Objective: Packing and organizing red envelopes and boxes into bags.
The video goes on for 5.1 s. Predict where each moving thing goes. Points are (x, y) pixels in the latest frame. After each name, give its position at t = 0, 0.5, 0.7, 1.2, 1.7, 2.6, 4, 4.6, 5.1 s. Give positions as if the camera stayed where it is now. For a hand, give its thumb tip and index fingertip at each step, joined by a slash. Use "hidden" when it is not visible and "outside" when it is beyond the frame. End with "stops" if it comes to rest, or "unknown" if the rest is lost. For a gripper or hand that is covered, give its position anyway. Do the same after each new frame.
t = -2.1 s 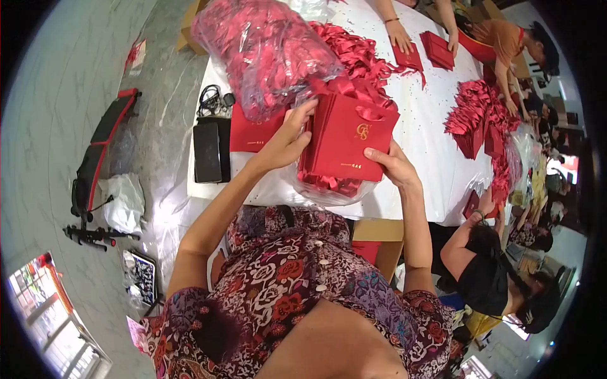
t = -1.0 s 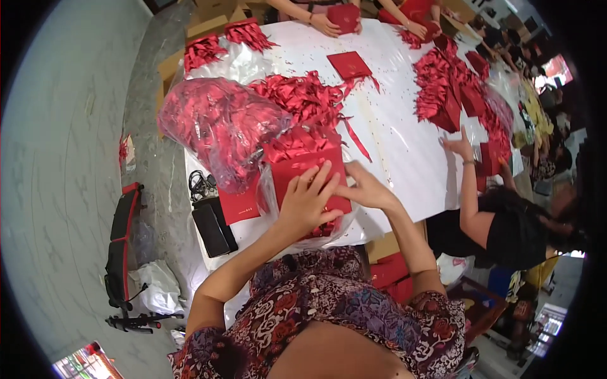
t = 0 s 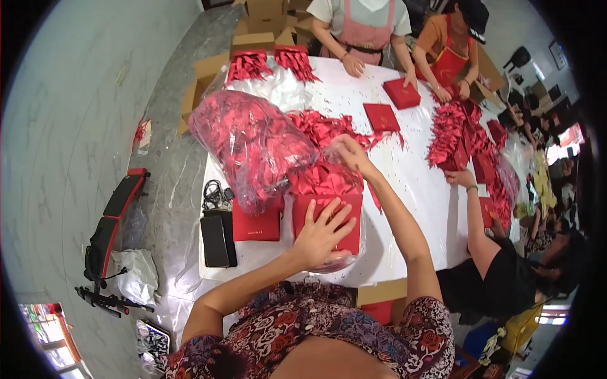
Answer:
left hand: (348, 254)/(352, 220) (348, 253)/(353, 219) (348, 255)/(353, 219) (345, 247)/(348, 213) (346, 246)/(344, 196) (345, 245)/(347, 197) (349, 252)/(347, 202) (346, 255)/(345, 209) (344, 256)/(342, 209)
right hand: (332, 147)/(332, 144) (303, 156)/(305, 151) (304, 136)/(304, 140) (387, 166)/(388, 162) (346, 277)/(347, 268) (307, 175)/(313, 170) (389, 69)/(389, 70) (342, 62)/(332, 60) (368, 65)/(366, 63)

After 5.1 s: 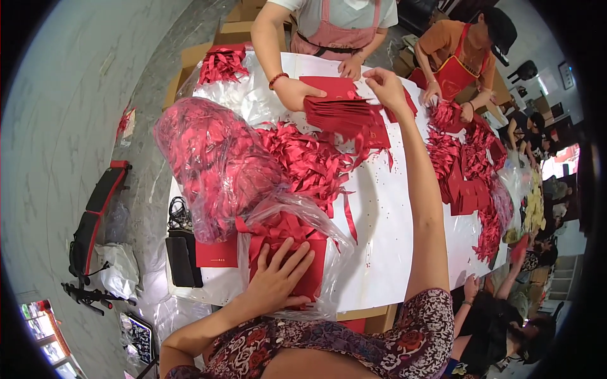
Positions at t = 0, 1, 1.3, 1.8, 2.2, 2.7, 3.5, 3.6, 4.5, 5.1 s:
stack of red paper gift bags with ribbon handles: hidden (322, 125) (370, 134) (292, 309) (317, 284) (312, 270) (309, 266) (306, 267) (299, 269) (292, 268)
left hand: (308, 300)/(311, 254) (308, 297)/(314, 250) (314, 293)/(312, 244) (309, 289)/(308, 245) (309, 308)/(309, 259) (284, 317)/(300, 279) (278, 291)/(272, 228) (275, 290)/(269, 228) (304, 292)/(319, 255) (294, 292)/(311, 254)
right hand: (366, 75)/(365, 72) (332, 114)/(332, 117) (396, 126)/(387, 117) (338, 314)/(336, 262) (343, 300)/(342, 269) (348, 271)/(341, 247) (332, 271)/(340, 241) (327, 272)/(342, 238) (316, 268)/(334, 240) (304, 271)/(332, 254)

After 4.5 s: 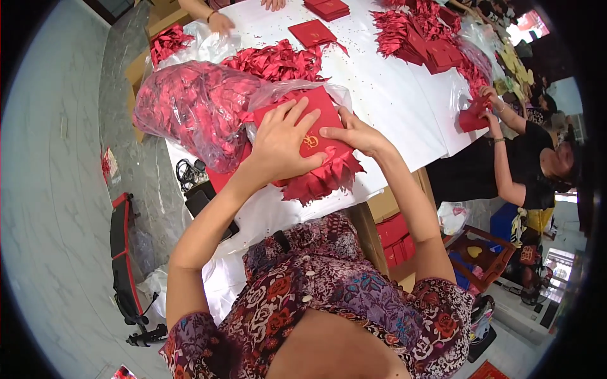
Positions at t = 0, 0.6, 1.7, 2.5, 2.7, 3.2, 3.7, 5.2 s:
clear plastic bag: (302, 104) (302, 104) (307, 151) (299, 153) (304, 150) (322, 157) (320, 151) (317, 138)
left hand: (322, 154)/(316, 111) (314, 162)/(309, 116) (311, 163)/(305, 115) (317, 161)/(310, 114) (316, 157)/(308, 109) (324, 158)/(316, 110) (322, 158)/(314, 109) (323, 163)/(318, 116)
right hand: (321, 129)/(327, 109) (313, 139)/(333, 123) (340, 198)/(343, 188) (276, 223)/(277, 213) (258, 219)/(260, 214) (371, 206)/(376, 200) (399, 192)/(402, 187) (407, 167)/(403, 156)

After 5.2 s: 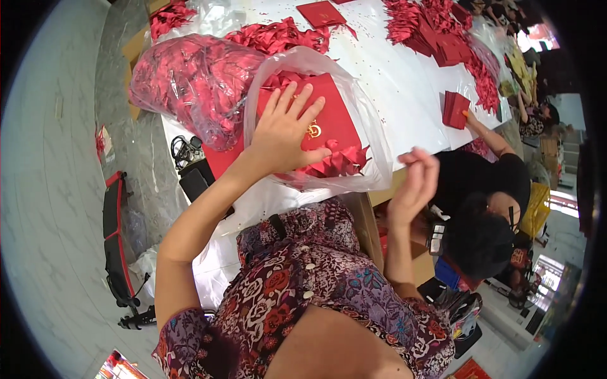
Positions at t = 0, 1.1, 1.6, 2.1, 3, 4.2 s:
clear plastic bag: (321, 123) (320, 116) (302, 120) (295, 114) (297, 119) (311, 129)
left hand: (325, 150)/(324, 99) (333, 146)/(339, 104) (333, 149)/(340, 107) (308, 141)/(329, 105) (302, 142)/(325, 106) (282, 171)/(287, 164)
right hand: (414, 163)/(411, 151) (374, 147)/(372, 146) (319, 166)/(343, 136) (339, 155)/(340, 144) (323, 141)/(319, 129) (359, 132)/(354, 123)

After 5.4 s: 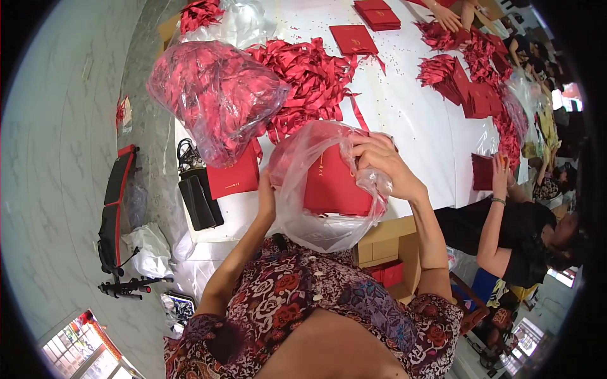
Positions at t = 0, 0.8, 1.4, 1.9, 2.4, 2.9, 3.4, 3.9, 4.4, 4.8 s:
stack of red paper gift bags with ribbon handles: (339, 178) (348, 178) (349, 171) (347, 172) (346, 168) (344, 165) (331, 162) (333, 165) (331, 166) (336, 171)
clear plastic bag: (329, 182) (342, 184) (343, 182) (342, 180) (343, 181) (341, 179) (332, 173) stops
left hand: (269, 172)/(278, 165) (350, 200)/(361, 162) (352, 206)/(363, 161) (346, 198)/(367, 161) (353, 193)/(371, 161) (351, 180)/(368, 156) (366, 200)/(359, 166) (352, 201)/(352, 166) (352, 198)/(357, 160) (297, 191)/(287, 174)
right hand: (365, 176)/(362, 173) (393, 167)/(392, 162) (386, 186)/(395, 151) (394, 177)/(390, 161) (399, 171)/(396, 168) (401, 172)/(399, 166) (370, 157)/(368, 143) (362, 166)/(359, 148) (363, 167)/(361, 151) (371, 163)/(365, 144)

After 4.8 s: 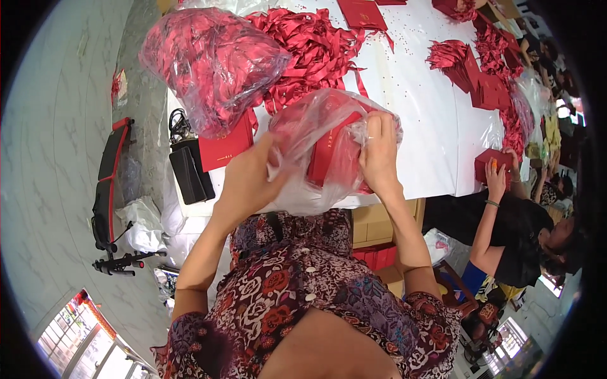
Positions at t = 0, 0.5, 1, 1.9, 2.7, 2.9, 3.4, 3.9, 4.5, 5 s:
clear plastic bag: (329, 152) (332, 143) (335, 140) (328, 139) (326, 137) (326, 139) (326, 142) (324, 143) (325, 141) (332, 142)
left hand: (291, 168)/(280, 150) (309, 190)/(283, 102) (321, 146)/(333, 118) (311, 125)/(307, 91) (315, 107)/(313, 97) (320, 107)/(314, 98) (323, 114)/(327, 99) (312, 167)/(321, 129) (329, 152)/(326, 105) (353, 147)/(354, 134)
right hand: (373, 140)/(367, 119) (369, 139)/(365, 122) (361, 137)/(359, 121) (350, 142)/(345, 129) (347, 142)/(341, 131) (344, 140)/(337, 126) (346, 140)/(339, 126) (341, 142)/(337, 126) (336, 146)/(334, 117) (353, 145)/(349, 124)

